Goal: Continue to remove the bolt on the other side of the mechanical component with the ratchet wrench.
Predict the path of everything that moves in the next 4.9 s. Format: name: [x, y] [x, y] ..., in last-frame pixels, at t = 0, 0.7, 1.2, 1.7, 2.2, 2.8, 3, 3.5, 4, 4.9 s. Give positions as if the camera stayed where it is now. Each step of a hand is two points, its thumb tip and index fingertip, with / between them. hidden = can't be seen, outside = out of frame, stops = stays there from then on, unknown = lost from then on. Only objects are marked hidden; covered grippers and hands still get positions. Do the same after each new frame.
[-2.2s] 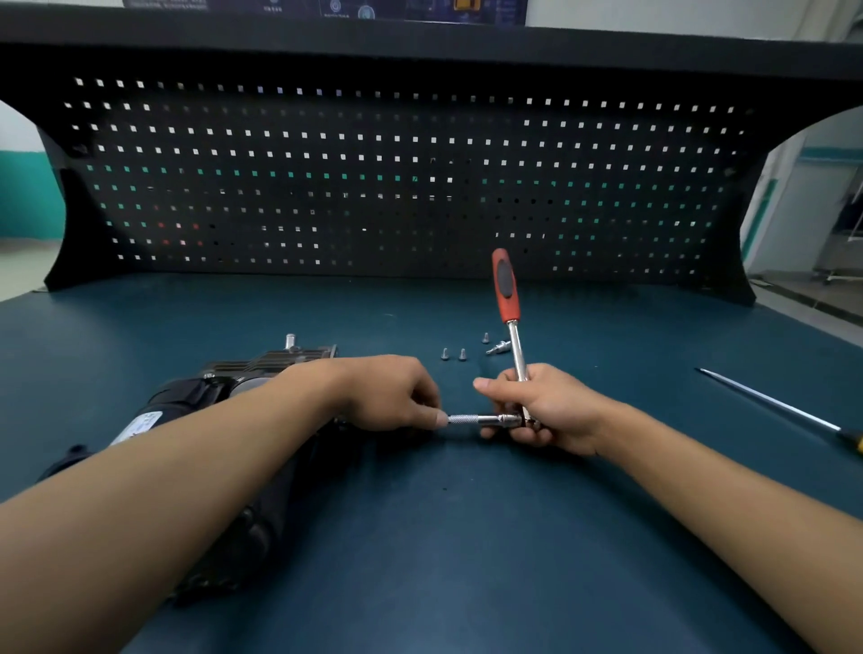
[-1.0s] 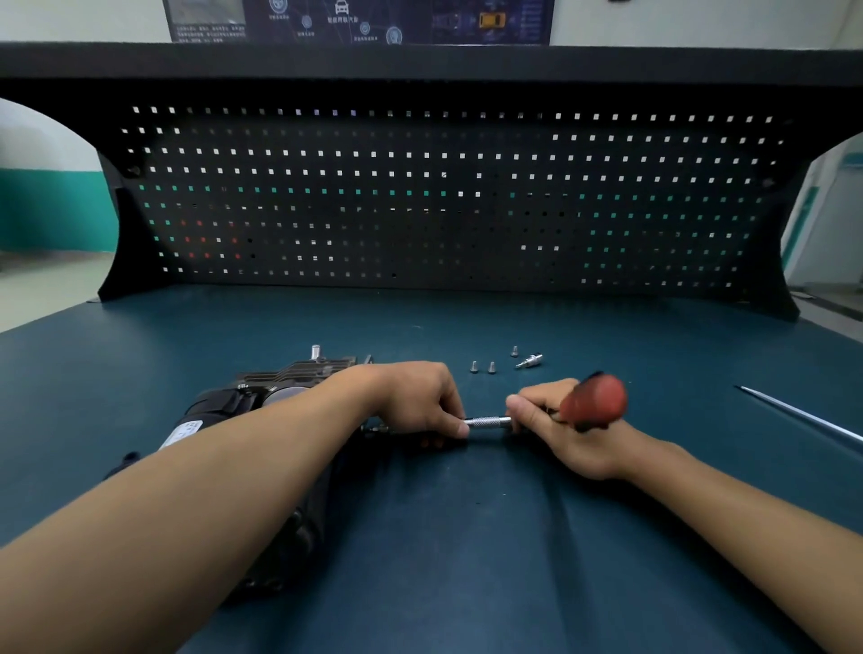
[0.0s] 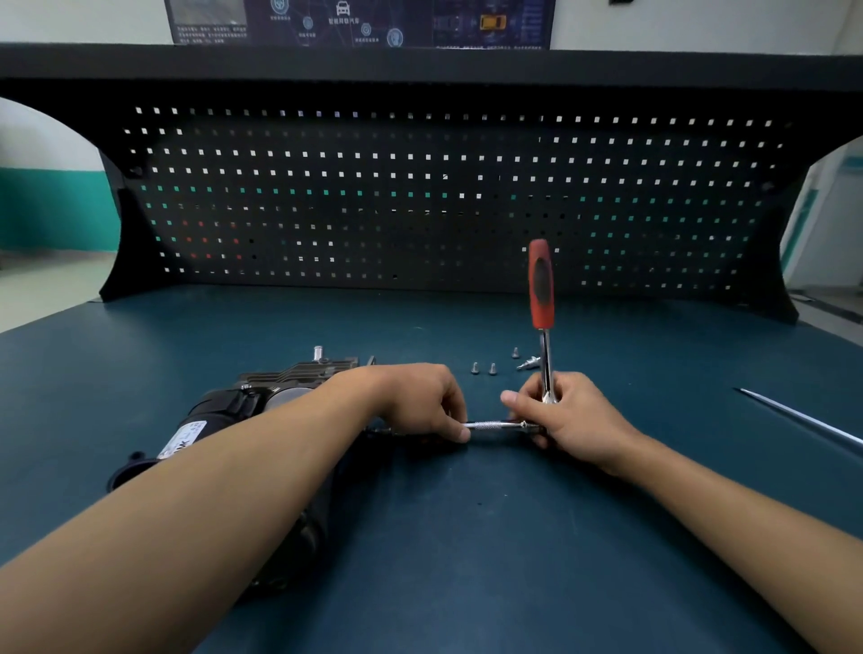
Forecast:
red-handled ratchet wrench with extension bar: [546, 369] [560, 424] [547, 364] [535, 371] [554, 390] [558, 423] [561, 438] [556, 380] [542, 369] [546, 372]
right hand: [498, 395]/[519, 415] [498, 417]/[496, 408] [508, 358]/[507, 408] [503, 377]/[513, 404] [496, 411]/[503, 421] [496, 415]/[493, 406] [496, 422]/[492, 402] [503, 372]/[502, 423] [505, 388]/[504, 440] [502, 384]/[505, 423]

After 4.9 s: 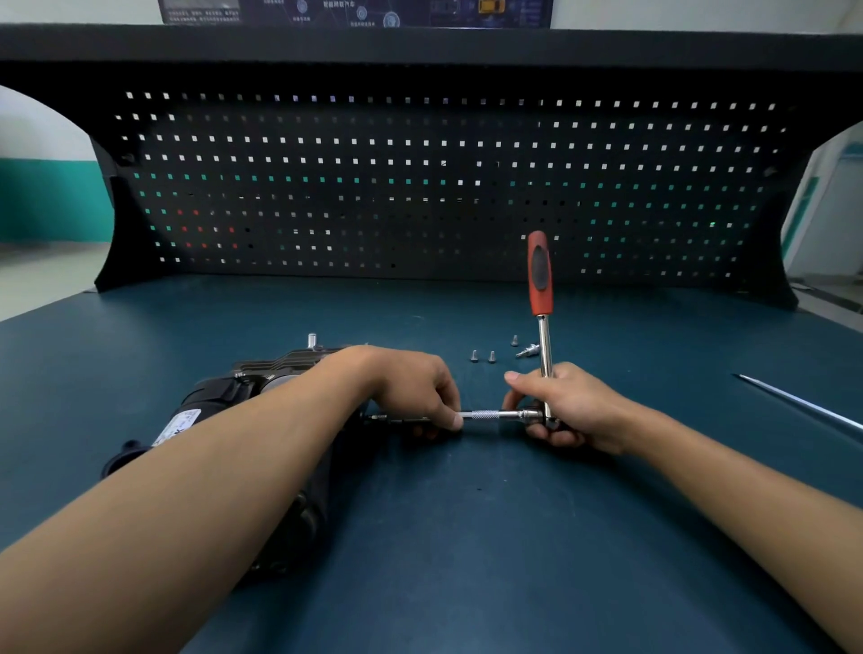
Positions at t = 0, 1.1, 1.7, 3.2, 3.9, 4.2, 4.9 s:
red-handled ratchet wrench with extension bar: [546, 359] [556, 414] [555, 399] [541, 363] [562, 415] [563, 424] [544, 353]
right hand: [502, 371]/[505, 411] [500, 399]/[496, 395] [489, 399]/[499, 418] [495, 388]/[524, 405] [494, 407]/[490, 395] [497, 417]/[495, 403] [499, 362]/[508, 406]

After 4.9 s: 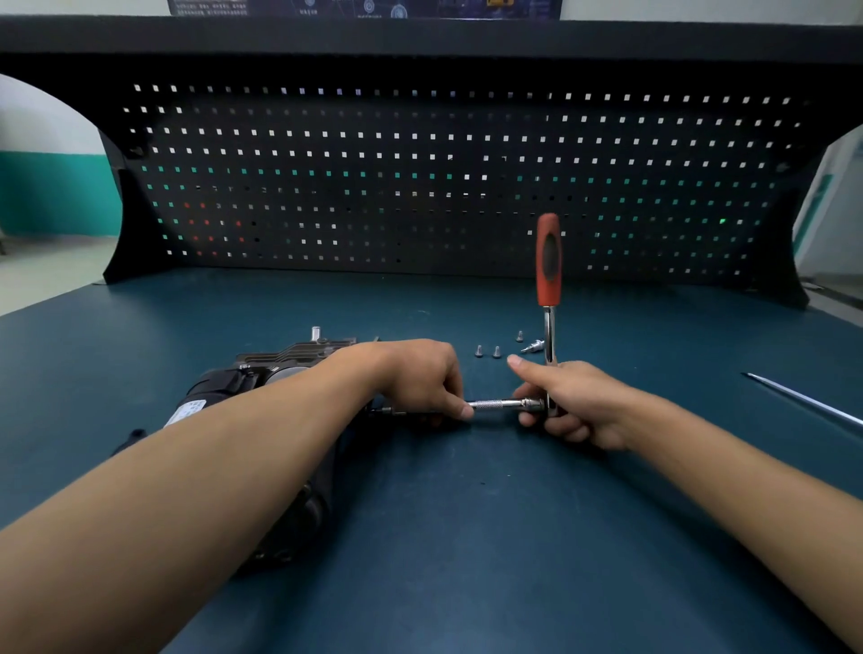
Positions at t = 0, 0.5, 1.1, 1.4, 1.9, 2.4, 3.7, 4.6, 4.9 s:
red-handled ratchet wrench with extension bar: [550, 348] [543, 347] [539, 352] [536, 359] [553, 363] [559, 398] [545, 348] [558, 388] [565, 423]
right hand: [504, 356]/[514, 400] [514, 351]/[524, 397] [513, 359]/[517, 389] [509, 369]/[522, 391] [505, 390]/[506, 397] [500, 398]/[503, 406] [516, 357]/[524, 403] [501, 393]/[500, 400] [505, 401]/[494, 382]

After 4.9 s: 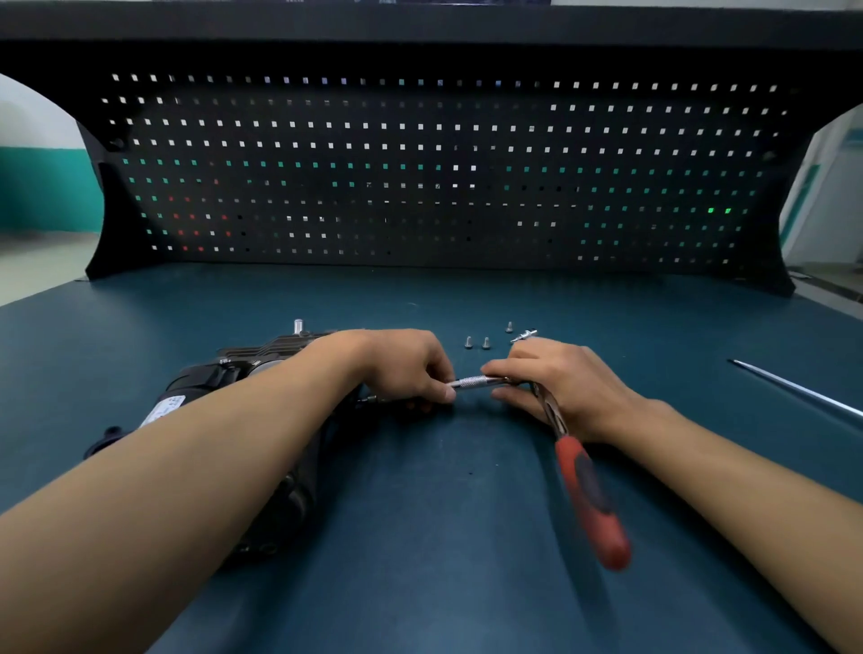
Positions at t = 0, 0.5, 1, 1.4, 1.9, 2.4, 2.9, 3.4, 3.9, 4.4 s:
red-handled ratchet wrench with extension bar: [553, 413] [546, 361] [532, 338] [532, 345] [542, 359] [544, 370] [546, 394] [540, 347] [521, 344] [524, 339]
left hand: [454, 393]/[443, 404] [453, 405]/[445, 411] [451, 407]/[447, 410] [452, 410]/[446, 414] [457, 406]/[442, 413] [452, 397]/[441, 407] [447, 409]/[410, 400] [431, 410]/[415, 401] stops
right hand: [493, 392]/[482, 373] [487, 360]/[513, 406] [494, 345]/[497, 406] [487, 356]/[493, 390] [487, 388]/[492, 397] [486, 392]/[489, 392] [491, 391]/[482, 377] [484, 348]/[489, 388] [491, 360]/[506, 383] [485, 382]/[497, 384]

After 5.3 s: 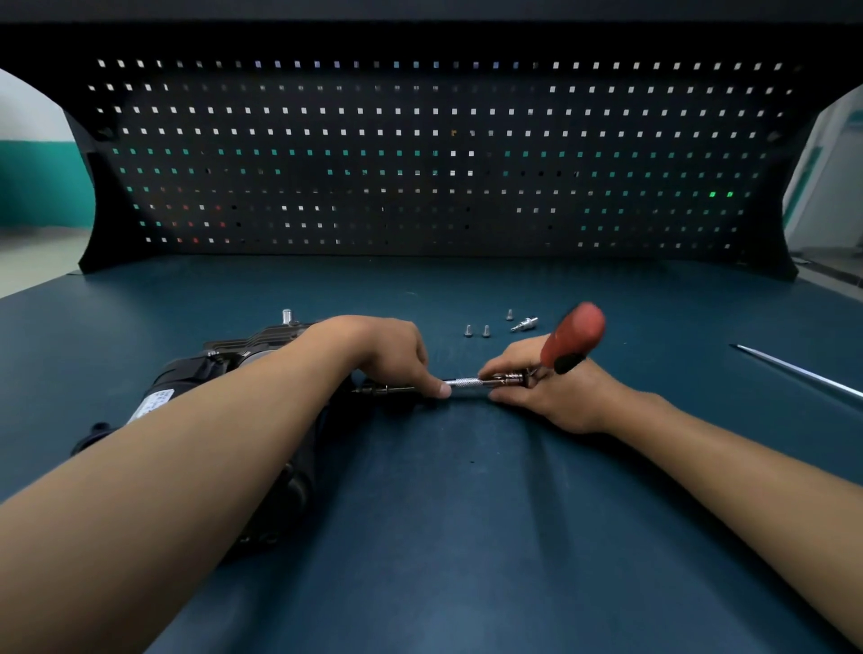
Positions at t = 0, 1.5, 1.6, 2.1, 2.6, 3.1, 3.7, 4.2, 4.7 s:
red-handled ratchet wrench with extension bar: [539, 372] [526, 330] [528, 325] [543, 378] [540, 326] [523, 323] [531, 324] [526, 329] [540, 351]
left hand: [452, 390]/[415, 393] [442, 398]/[411, 402] [443, 397]/[413, 402] [444, 394]/[412, 401] [441, 398]/[416, 403] [439, 399]/[415, 401] [438, 406]/[411, 403] [434, 404]/[410, 400] [431, 399]/[409, 393]
right hand: [487, 391]/[477, 379] [486, 347]/[505, 369] [487, 354]/[507, 369] [485, 381]/[483, 377] [493, 322]/[498, 362] [488, 328]/[496, 358] [479, 366]/[500, 363] [483, 352]/[497, 360] [482, 375]/[489, 373]

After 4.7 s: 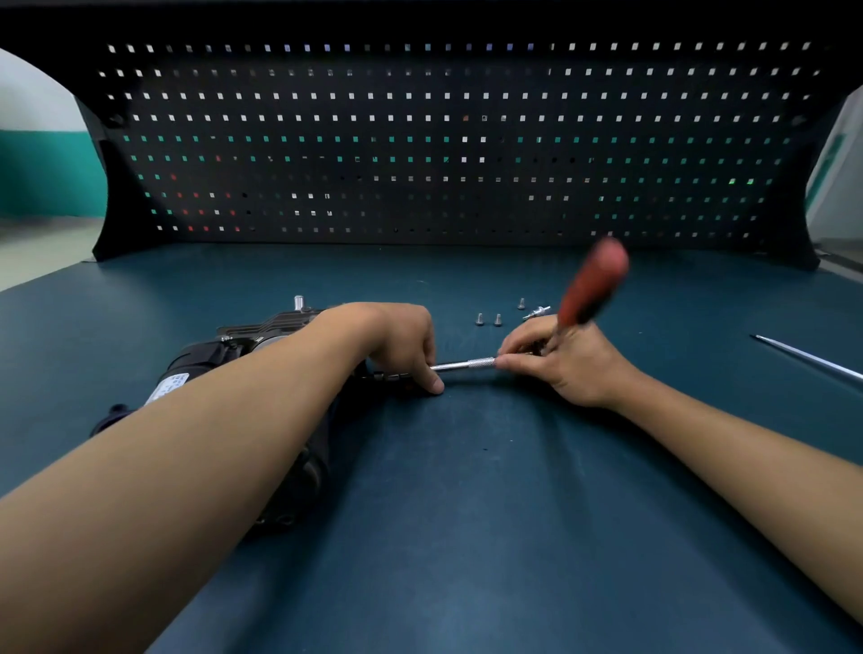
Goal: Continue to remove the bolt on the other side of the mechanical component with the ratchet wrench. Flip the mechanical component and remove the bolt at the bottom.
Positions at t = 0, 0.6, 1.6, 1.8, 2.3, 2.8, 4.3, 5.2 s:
red-handled ratchet wrench with extension bar: [554, 340] [551, 308] [560, 308] [579, 303] [601, 321] [583, 327] [575, 325] [590, 324]
left hand: [443, 387]/[420, 381] [442, 385]/[420, 378] [374, 398]/[399, 375] [354, 389]/[380, 375] [362, 376]/[378, 370] [434, 328]/[443, 310] [346, 370]/[369, 326] [431, 332]/[427, 307]
right hand: [495, 363]/[502, 361] [495, 316]/[504, 354] [537, 298]/[546, 342] [558, 296]/[574, 338] [583, 305]/[606, 344] [559, 324]/[576, 356] [556, 329]/[566, 359] [571, 328]/[578, 356]

